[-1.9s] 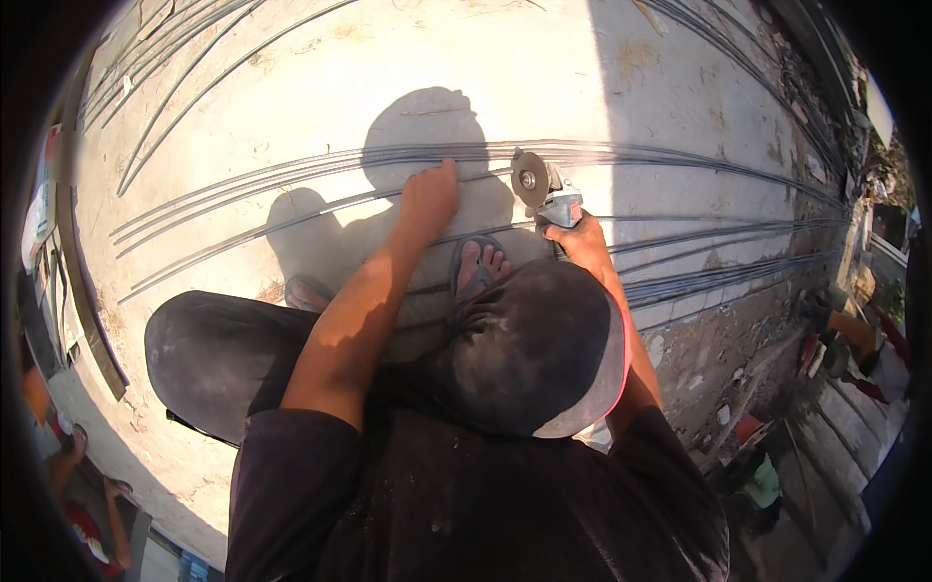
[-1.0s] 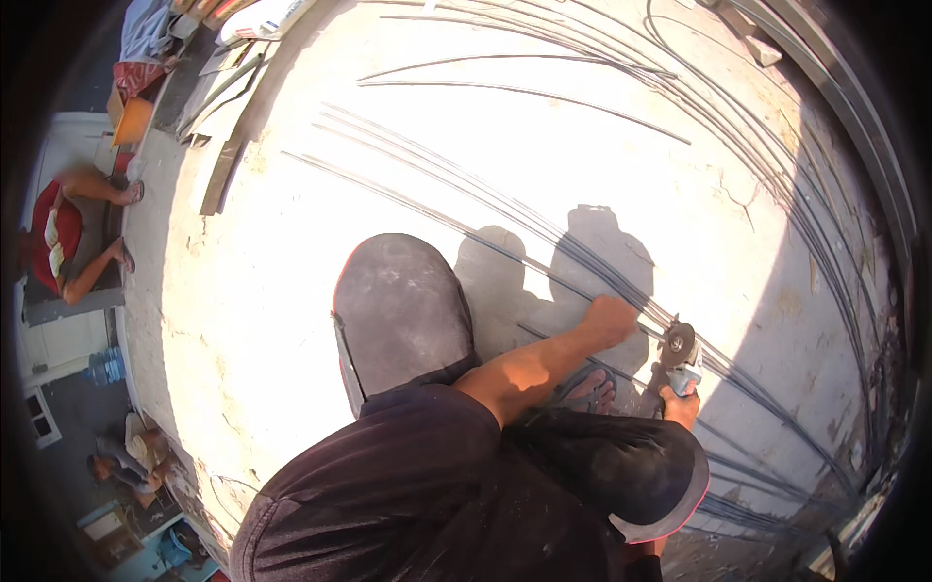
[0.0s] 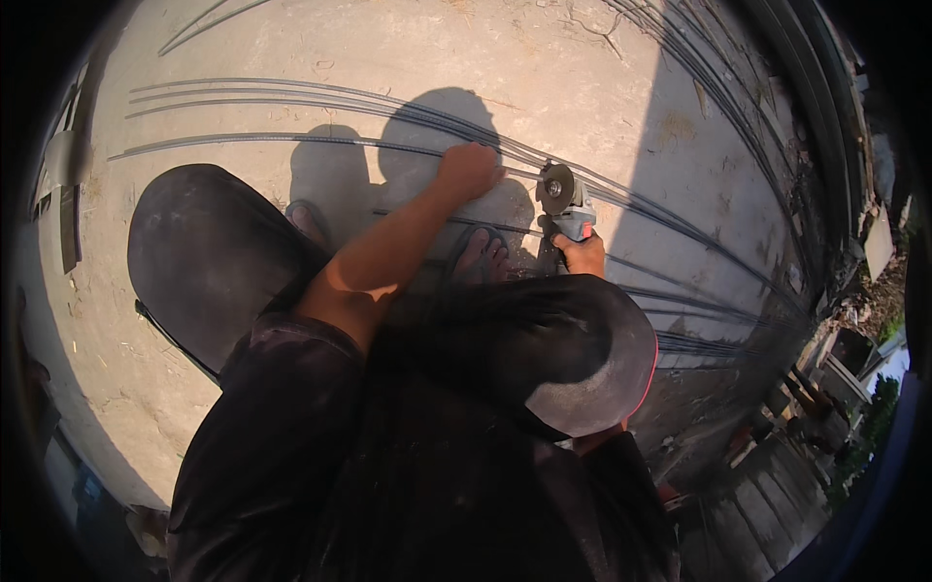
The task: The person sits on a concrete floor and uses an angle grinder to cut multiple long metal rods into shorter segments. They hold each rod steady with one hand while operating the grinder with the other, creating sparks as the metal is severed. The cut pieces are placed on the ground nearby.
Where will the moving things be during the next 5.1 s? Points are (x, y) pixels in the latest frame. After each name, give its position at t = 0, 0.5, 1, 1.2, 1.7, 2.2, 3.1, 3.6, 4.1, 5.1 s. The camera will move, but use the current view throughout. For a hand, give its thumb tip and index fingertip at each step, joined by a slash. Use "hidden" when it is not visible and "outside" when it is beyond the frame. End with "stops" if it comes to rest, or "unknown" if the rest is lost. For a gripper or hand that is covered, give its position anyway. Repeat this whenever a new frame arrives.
long metal rod: (328, 138) (323, 138) (316, 141) (315, 141) (316, 141) (318, 139) (319, 145) (321, 149) (325, 154) (324, 158)

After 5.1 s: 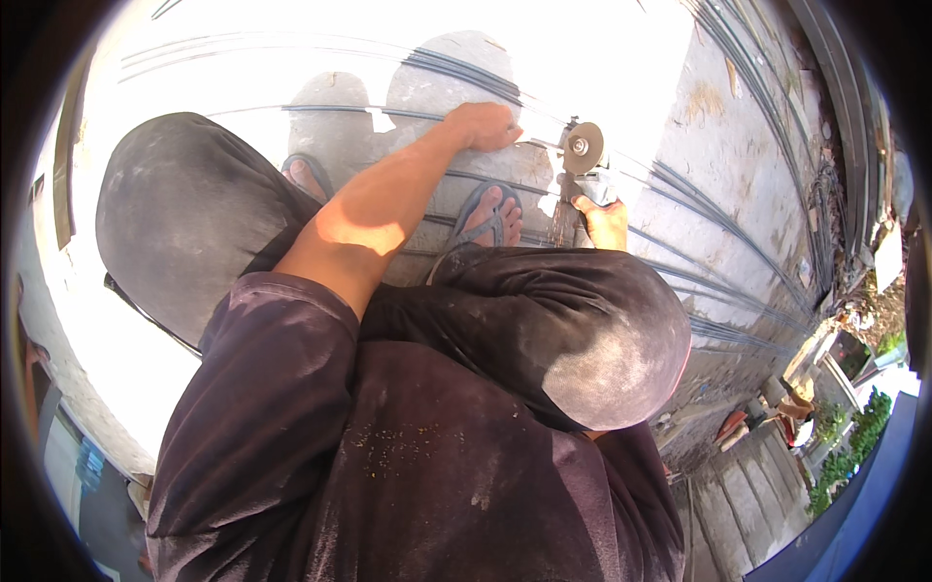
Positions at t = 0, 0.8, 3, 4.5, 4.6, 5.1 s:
angle grinder: (594, 180) (590, 188) (659, 268) (625, 253) (628, 252) (602, 185)
long metal rod: (326, 108) (327, 105) outside outside stops
left hand: (518, 133)/(496, 135) (518, 128)/(497, 130) outside (470, 88)/(466, 65) (479, 93)/(473, 70) (496, 114)/(467, 110)
right hand: (576, 197)/(585, 189) (574, 210)/(583, 198) (644, 266)/(637, 269) (605, 256)/(601, 258) (606, 257)/(603, 257) (584, 207)/(587, 197)

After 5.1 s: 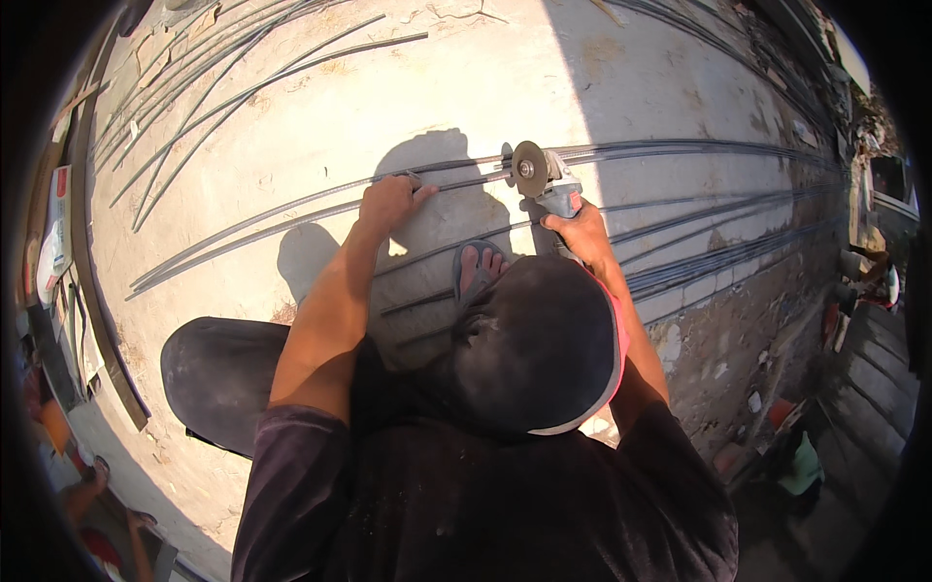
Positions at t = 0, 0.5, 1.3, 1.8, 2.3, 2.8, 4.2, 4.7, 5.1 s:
left hand: (435, 189)/(415, 198) (440, 193)/(416, 204) (432, 191)/(412, 198) (433, 195)/(411, 202) (441, 195)/(417, 205) (443, 192)/(420, 203) (445, 192)/(421, 204) (447, 188)/(419, 206) (454, 190)/(420, 203)

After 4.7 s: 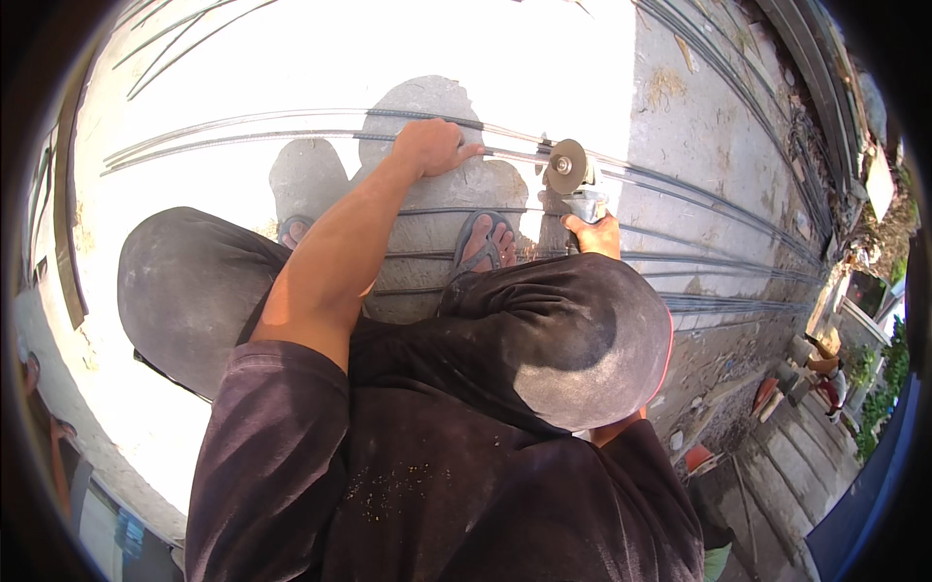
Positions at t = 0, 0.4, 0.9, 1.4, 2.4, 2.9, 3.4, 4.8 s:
long metal rod: (320, 134) (321, 127) (319, 128) (320, 126) (324, 139) (324, 141) (325, 130) (320, 158)
left hand: (484, 149)/(444, 157) (491, 154)/(447, 154) (489, 151)/(451, 150) (487, 138)/(454, 139) (490, 141)/(461, 147) (489, 144)/(458, 147) (492, 137)/(459, 140) (495, 138)/(457, 148)

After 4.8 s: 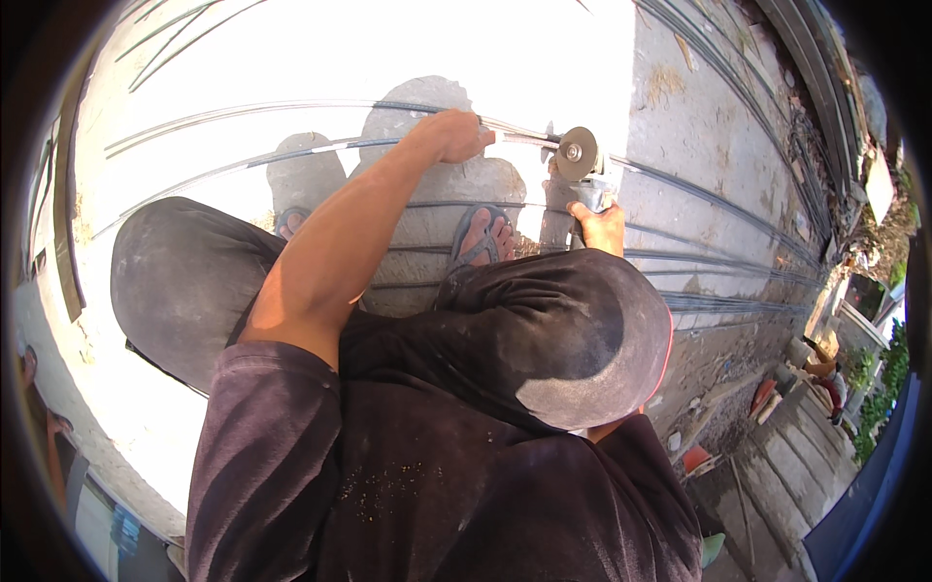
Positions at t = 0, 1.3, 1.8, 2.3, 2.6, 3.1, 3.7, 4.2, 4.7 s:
angle grinder: (590, 185) (655, 241) (642, 248) (624, 234) (589, 197) (575, 184) (576, 179) (584, 170) (587, 175)
long metal rod: (320, 148) (303, 136) outside outside stops
bunch of long metal rods: (320, 103) (320, 103) (320, 103) (349, 101) (345, 98) (339, 108) (338, 109) (315, 110) (317, 110)
left hand: (495, 132)/(457, 142) (500, 133)/(455, 142) outside (429, 109)/(426, 93) (461, 118)/(419, 118) (458, 126)/(419, 127) (464, 127)/(425, 128) (469, 134)/(432, 136) (472, 134)/(437, 133)
right hand: (574, 205)/(587, 198) (634, 246)/(632, 245) (623, 255)/(621, 256) (606, 243)/(607, 239) (573, 217)/(577, 205) (561, 207)/(564, 199) (564, 199)/(572, 192) stops

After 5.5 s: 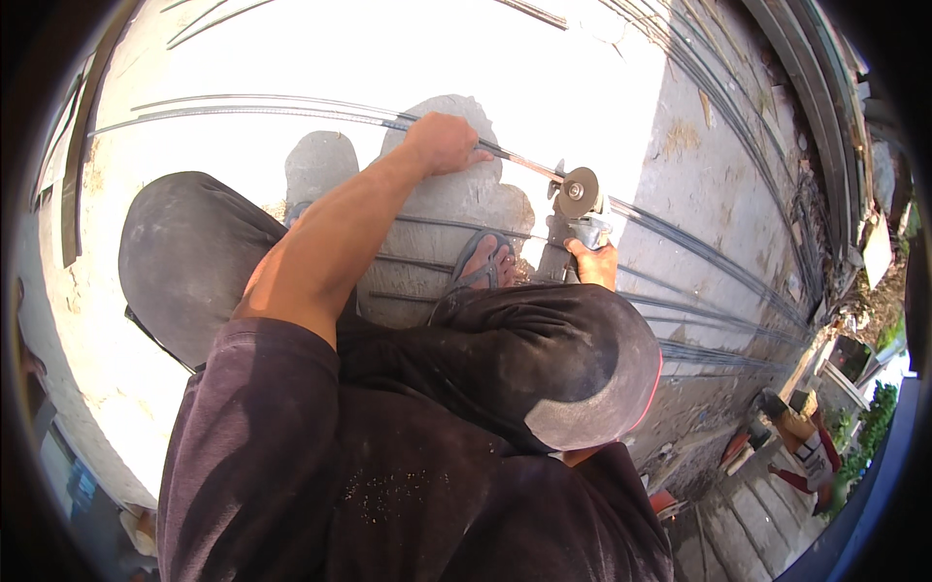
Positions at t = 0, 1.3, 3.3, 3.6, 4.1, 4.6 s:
angle grinder: (587, 223) (587, 223) (587, 219) (582, 230) (601, 236) (588, 235)
bunch of long metal rods: (342, 112) (347, 117) (350, 121) (351, 125) (372, 109) (367, 115)

